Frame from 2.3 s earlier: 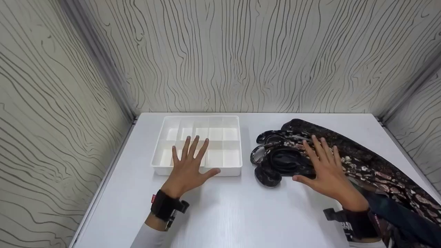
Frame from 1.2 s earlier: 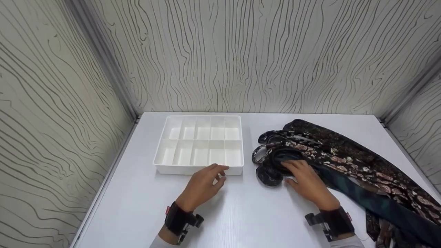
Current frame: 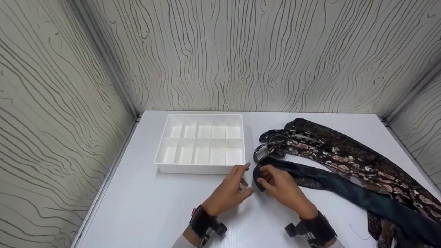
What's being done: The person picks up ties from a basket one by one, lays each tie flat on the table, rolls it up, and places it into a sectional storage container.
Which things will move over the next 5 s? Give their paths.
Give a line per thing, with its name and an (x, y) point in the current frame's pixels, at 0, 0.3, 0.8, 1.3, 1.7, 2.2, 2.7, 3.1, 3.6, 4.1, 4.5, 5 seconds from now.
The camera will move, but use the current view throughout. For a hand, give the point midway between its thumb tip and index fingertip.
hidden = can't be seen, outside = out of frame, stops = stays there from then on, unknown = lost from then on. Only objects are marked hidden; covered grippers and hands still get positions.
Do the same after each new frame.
dark green and navy striped tie: (341, 186) (340, 187) (342, 189) (340, 193) (304, 181) (298, 183) (291, 185) (284, 184) (275, 191) (268, 199) stops
left hand: (258, 182) (262, 183) (255, 181) (240, 170) (223, 167) (205, 170) (197, 171) (189, 171) (180, 174) (166, 179) (165, 185) (161, 189)
right hand: (264, 181) (258, 184) (278, 177) (300, 181) (316, 186) (330, 189) (331, 190) (341, 199) (353, 205) (356, 216) (357, 209) (350, 205)

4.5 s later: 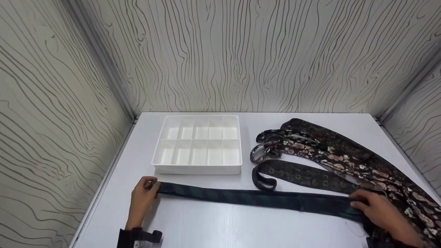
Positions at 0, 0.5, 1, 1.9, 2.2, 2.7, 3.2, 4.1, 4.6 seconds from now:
dark green and navy striped tie: (265, 199) (262, 199) (262, 197) (264, 198) (255, 197) (255, 196) (255, 197) (292, 198) (279, 198)
left hand: (163, 186) (158, 190) (156, 188) (164, 192) (170, 189) (172, 191) (177, 190) (187, 199) (186, 202)
right hand: (352, 207) (345, 203) (348, 197) (284, 201) (265, 207) (265, 205) (264, 207) (251, 207) (214, 210)

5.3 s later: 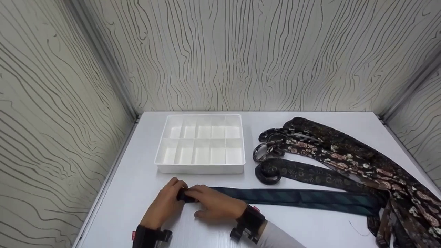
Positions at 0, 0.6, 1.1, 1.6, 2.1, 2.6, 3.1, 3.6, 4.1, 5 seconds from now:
dark green and navy striped tie: (283, 197) (285, 197) (287, 197) (288, 196) (291, 197) (292, 198) (292, 198) (292, 199) (289, 198) (287, 199)
left hand: (190, 200) (194, 200) (199, 201) (202, 200) (208, 202) (214, 201) (216, 202) (218, 204) (220, 206) (224, 206)
right hand: (195, 208) (200, 210) (201, 201) (206, 199) (209, 201) (215, 201) (218, 202) (219, 205) (221, 206) (224, 206)

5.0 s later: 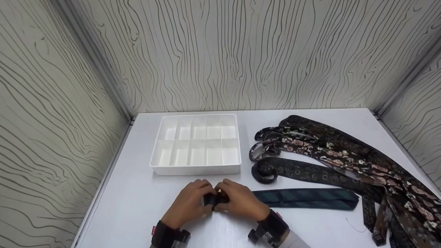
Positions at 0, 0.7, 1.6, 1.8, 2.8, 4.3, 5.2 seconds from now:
dark green and navy striped tie: (284, 198) (282, 199) (280, 200) (279, 199) (277, 200) (276, 200) (271, 193)
left hand: (221, 207) (224, 208) (224, 207) (224, 207) (227, 207) (232, 211) (236, 210)
right hand: (221, 207) (223, 209) (224, 207) (226, 208) (227, 207) (230, 210) (235, 207)

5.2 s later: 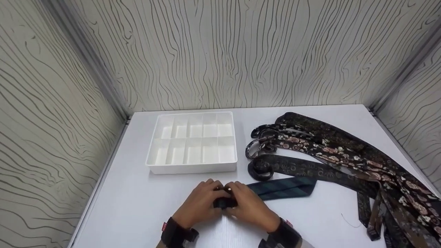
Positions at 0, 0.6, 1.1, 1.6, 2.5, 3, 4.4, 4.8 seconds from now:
dark green and navy striped tie: (267, 190) (266, 191) (266, 191) (266, 192) (230, 199) (232, 199) (237, 199) (238, 201)
left hand: (233, 207) (234, 207) (236, 207) (236, 207) (236, 206) (238, 205) (245, 206) (246, 206)
right hand: (231, 205) (231, 205) (233, 207) (234, 207) (234, 206) (236, 205) (241, 206) (246, 207)

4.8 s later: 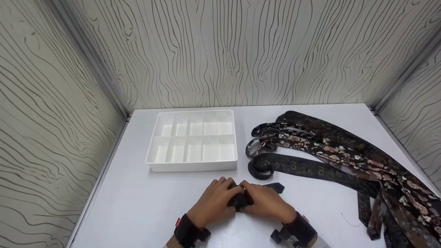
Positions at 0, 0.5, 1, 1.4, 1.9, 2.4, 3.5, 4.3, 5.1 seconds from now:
dark green and navy striped tie: (238, 199) (241, 198) (240, 197) (241, 197) (244, 196) (244, 197) (244, 197) (237, 190) (236, 189)
left hand: (246, 204) (250, 204) (247, 201) (248, 202) (250, 201) (251, 204) (252, 203) (245, 191) (244, 195)
right hand: (246, 205) (249, 205) (250, 202) (251, 203) (251, 202) (251, 204) (252, 204) (249, 196) (245, 195)

